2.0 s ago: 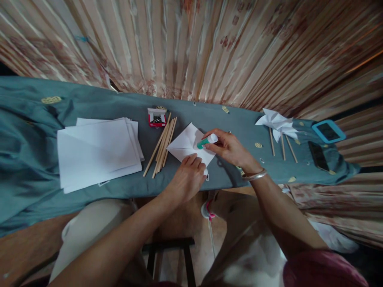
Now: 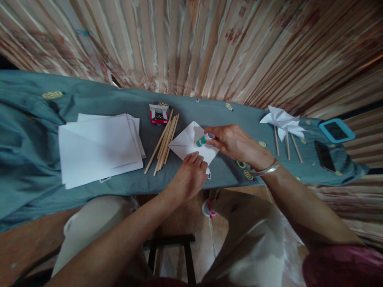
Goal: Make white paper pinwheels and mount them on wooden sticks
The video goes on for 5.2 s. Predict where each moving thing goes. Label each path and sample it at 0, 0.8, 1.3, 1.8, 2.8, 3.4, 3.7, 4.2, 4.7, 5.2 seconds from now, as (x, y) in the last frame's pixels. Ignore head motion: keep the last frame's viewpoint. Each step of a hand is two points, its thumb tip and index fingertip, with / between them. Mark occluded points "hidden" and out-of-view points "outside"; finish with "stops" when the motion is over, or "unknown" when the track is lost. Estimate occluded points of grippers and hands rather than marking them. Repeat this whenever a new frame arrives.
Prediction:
white paper square for pinwheel: (194, 147) (194, 147) (194, 146) (195, 147) (195, 146) (202, 143) stops
green and white glue stick: (203, 140) (203, 139) (205, 139) (218, 138) (217, 133) (221, 143) (218, 144) (218, 146) (214, 150) (207, 149)
white glue stick cap: (208, 171) (208, 171) (207, 171) (207, 171) (208, 171) (197, 147) (197, 147) (199, 148) (199, 150) (193, 148)
left hand: (207, 175)/(206, 169) (208, 175)/(206, 169) (207, 175)/(206, 168) (207, 175)/(206, 169) (207, 175)/(208, 170) (205, 153)/(200, 143) (206, 154)/(200, 143) (204, 154)/(200, 144) (205, 156)/(203, 147) (197, 153)/(198, 144)
right hand: (207, 142)/(204, 140) (201, 136)/(213, 140) (207, 133)/(220, 142) (228, 135)/(227, 141) (226, 130)/(227, 140) (233, 139)/(225, 139) (230, 141)/(225, 140) (226, 152)/(223, 143) (225, 149)/(222, 154) (218, 144)/(215, 156)

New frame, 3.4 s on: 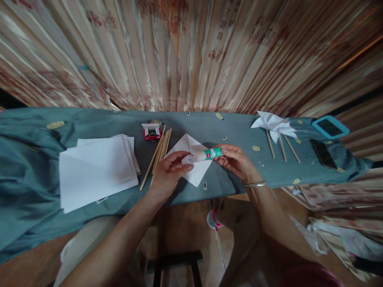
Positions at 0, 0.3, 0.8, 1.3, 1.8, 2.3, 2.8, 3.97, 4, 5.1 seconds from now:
green and white glue stick: (211, 154) (208, 155) (208, 157) (205, 161) (198, 161) (146, 148) (153, 149) (149, 154) stops
white glue stick cap: (187, 160) (187, 161) (189, 161) (190, 163) (185, 162) (136, 158) hidden (140, 164) stops
left hand: (195, 166)/(191, 157) (196, 166)/(191, 156) (195, 167)/(192, 157) (197, 168)/(194, 159) (189, 166)/(189, 157) (140, 156)/(140, 151) (162, 168)/(162, 155) (193, 186)/(196, 184) (193, 187)/(196, 185) (192, 184)/(198, 175)
right hand: (221, 150)/(215, 150) (218, 152)/(215, 151) (216, 163)/(213, 154) (214, 160)/(213, 165) (207, 156)/(207, 166) (213, 152)/(209, 155) (205, 184)/(197, 167) (202, 179)/(199, 179) (202, 178)/(199, 178) (197, 167)/(199, 162)

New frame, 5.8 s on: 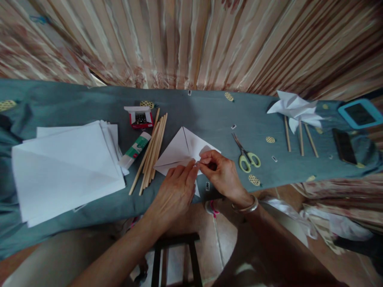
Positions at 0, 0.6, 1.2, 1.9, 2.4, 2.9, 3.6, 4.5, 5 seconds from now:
white paper square for pinwheel: (189, 156) (188, 156) (189, 159) (190, 159) (193, 168) (200, 166) (202, 170) (204, 178) (203, 178)
left hand: (192, 182)/(199, 168) (192, 179)/(198, 165) (188, 171)/(193, 157) (178, 170)/(185, 159) (175, 170)/(182, 158) (176, 170)/(178, 153) (181, 172)/(186, 158) (192, 182)/(201, 174) (194, 183)/(202, 175)
right hand: (199, 164)/(200, 158) (199, 164)/(199, 158) (198, 167)/(192, 163) (214, 149)/(210, 140) (214, 155)/(208, 146) (223, 169)/(221, 157) (223, 194)/(214, 190) (216, 191)/(216, 197) (212, 187)/(218, 197)

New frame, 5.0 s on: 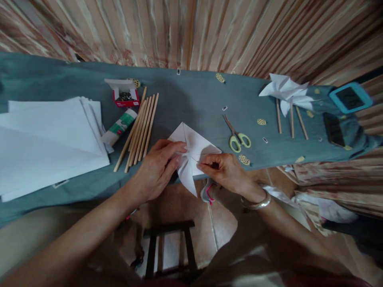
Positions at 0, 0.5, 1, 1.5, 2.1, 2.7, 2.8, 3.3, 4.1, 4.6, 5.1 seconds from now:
white paper square for pinwheel: (189, 155) (190, 154) (190, 154) (190, 152) (187, 154) (186, 155) (186, 155) (190, 143) (187, 148) stops
left hand: (179, 157)/(188, 151) (180, 156)/(187, 142) (187, 162)/(196, 153) (194, 170)/(202, 155) (173, 149)/(181, 144) (168, 144)/(172, 135) (167, 143)/(170, 133) (160, 139)/(162, 124) (176, 154)/(182, 151) (177, 154)/(183, 154) (170, 147)/(178, 148)
right hand: (199, 166)/(206, 175) (199, 164)/(206, 173) (198, 164)/(207, 172) (197, 163)/(205, 172) (200, 160)/(206, 163) (197, 139)/(198, 132) (196, 140)/(196, 138) (211, 139)/(212, 134) (210, 166)/(200, 153) (203, 158)/(198, 158) (196, 155)/(193, 154)

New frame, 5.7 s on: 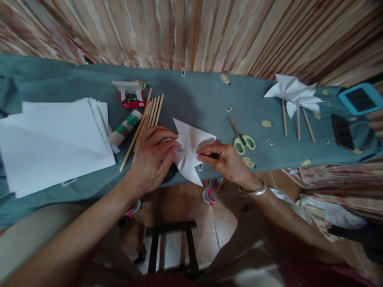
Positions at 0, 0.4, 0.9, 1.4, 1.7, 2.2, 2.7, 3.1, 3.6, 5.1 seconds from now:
left hand: (177, 149)/(183, 150) (183, 154)/(188, 152) (195, 166)/(189, 158) (193, 161)/(191, 151) (180, 150)/(181, 131) (180, 159)/(181, 131) (179, 148)/(172, 113) (176, 145)/(175, 117) (185, 153)/(188, 132) (186, 156)/(193, 134)
right hand: (198, 157)/(195, 157) (198, 157)/(195, 158) (198, 157)/(196, 158) (198, 157)/(195, 156) (206, 142)/(203, 139) (199, 134)/(196, 130) (201, 136)/(209, 145) (204, 168)/(207, 178) (199, 186)/(195, 160) (202, 156)/(200, 149)

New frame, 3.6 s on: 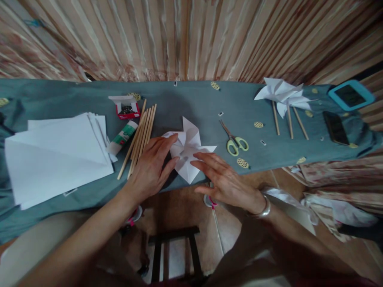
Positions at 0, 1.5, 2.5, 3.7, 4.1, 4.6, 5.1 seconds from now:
left hand: (178, 159)/(180, 138) (179, 161)/(185, 140) (177, 158)/(181, 136) (185, 162)/(191, 143) (185, 162)/(192, 144) (187, 160)/(193, 141) (182, 155)/(187, 138)
right hand: (195, 190)/(189, 165) (196, 160)/(194, 154) (197, 156)/(196, 152) (196, 154)/(196, 150) stops

